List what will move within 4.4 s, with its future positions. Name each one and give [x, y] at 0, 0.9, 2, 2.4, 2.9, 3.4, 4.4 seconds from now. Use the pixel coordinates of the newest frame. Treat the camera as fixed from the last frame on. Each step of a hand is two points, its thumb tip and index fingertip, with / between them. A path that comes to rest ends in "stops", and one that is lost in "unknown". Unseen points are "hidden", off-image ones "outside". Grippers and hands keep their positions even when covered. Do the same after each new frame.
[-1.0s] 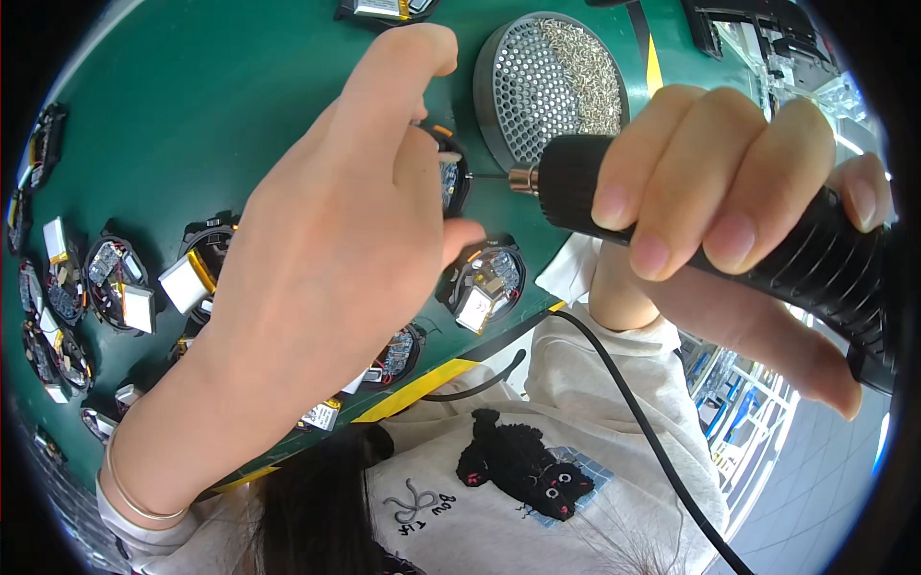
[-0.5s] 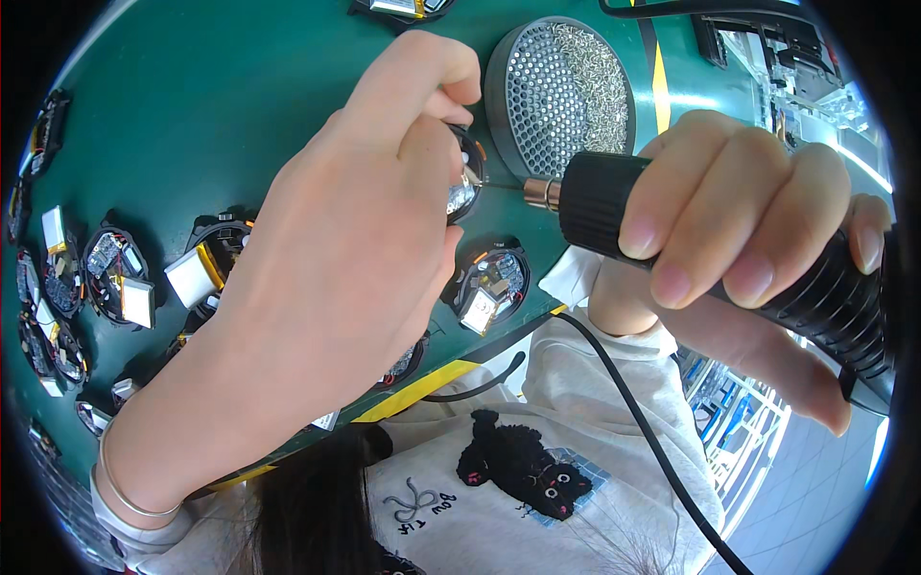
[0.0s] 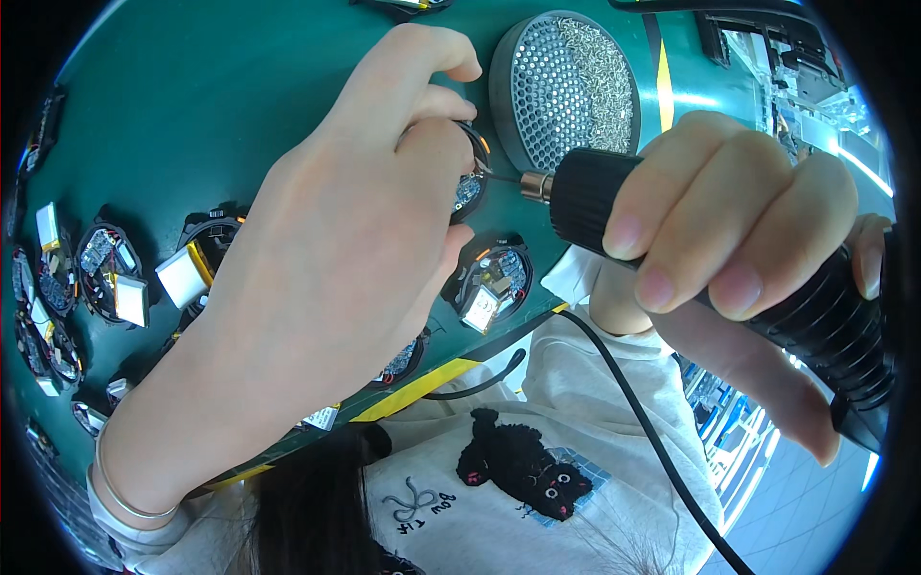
black electric screwdriver: [705, 241] [697, 238] [756, 148] [733, 180] [700, 214] [702, 224] [688, 217]
round black housing with circuit board: [466, 172] [477, 171] [440, 168] [455, 158] [433, 157] [388, 158] [417, 179]
left hand: [426, 223]/[455, 172] [448, 222]/[455, 172] [422, 232]/[473, 177] [428, 216]/[477, 142] [427, 216]/[450, 179] [380, 232]/[395, 212] [377, 226]/[476, 119]

